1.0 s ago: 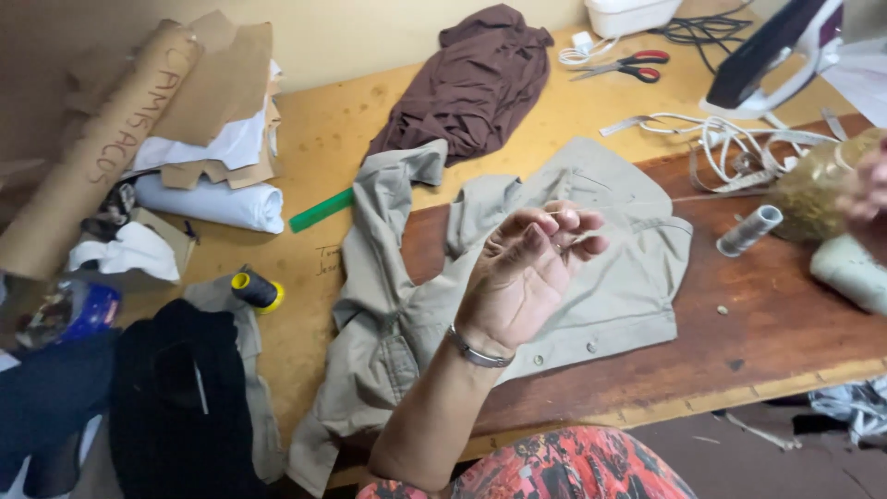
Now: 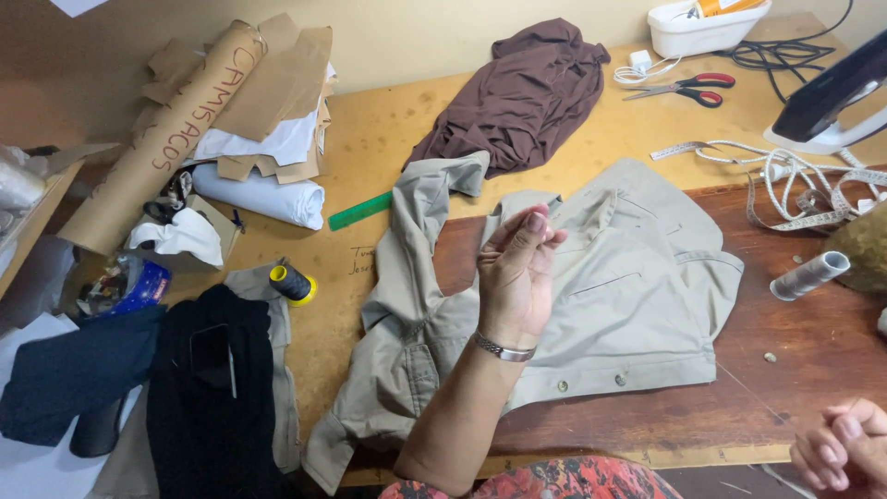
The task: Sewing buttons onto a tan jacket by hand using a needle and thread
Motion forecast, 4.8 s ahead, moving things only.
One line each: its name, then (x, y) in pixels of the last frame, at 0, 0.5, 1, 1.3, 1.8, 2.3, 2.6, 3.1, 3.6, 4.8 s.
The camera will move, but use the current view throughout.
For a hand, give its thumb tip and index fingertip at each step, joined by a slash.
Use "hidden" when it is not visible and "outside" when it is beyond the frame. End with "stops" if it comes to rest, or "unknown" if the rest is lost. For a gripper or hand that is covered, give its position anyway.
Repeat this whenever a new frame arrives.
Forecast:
tan jacket: (561, 305) (561, 305) (561, 305) (561, 305) (561, 305) (561, 305) (372, 373) (485, 327) (561, 308) (532, 284)
needle with pale thread: (721, 367) (729, 370) (683, 415) (682, 462) (658, 461) (593, 433) (536, 368) hidden hidden (550, 397)
left hand: (537, 221)/(538, 212) (558, 258)/(564, 258) (572, 428)/(548, 414) (529, 443)/(503, 432) (489, 457)/(468, 436) (444, 495)/(452, 477) (372, 458)/(372, 450) (434, 413)/(424, 424) (528, 387)/(520, 381) (541, 406)/(540, 404)

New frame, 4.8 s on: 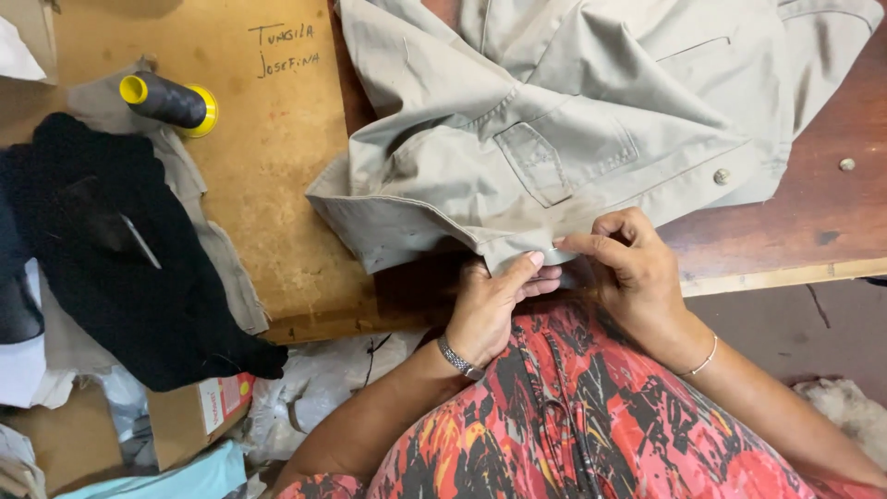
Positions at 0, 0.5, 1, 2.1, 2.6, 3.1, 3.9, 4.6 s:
tan jacket: (582, 118) (577, 121) (576, 121) (579, 114) (582, 118) (595, 116) (608, 94) (608, 94)
needle with pale thread: (557, 247) (555, 249) (552, 251) hidden hidden (708, 246) (727, 237) (756, 222)
small tan button: (847, 164) (847, 164) (847, 164) (847, 164) (847, 164) (847, 164) (832, 182) (811, 207)
left hand: (544, 256)/(542, 250) (546, 259)/(545, 250) (548, 258)/(547, 250) (536, 255)/(535, 243) (512, 254)/(516, 275) (528, 261)/(531, 270) (806, 169)/(808, 172) (760, 208)/(753, 194)
right hand: (590, 241)/(563, 244) (585, 236)/(566, 247) (559, 244)/(557, 243) (539, 295)/(533, 283) unknown

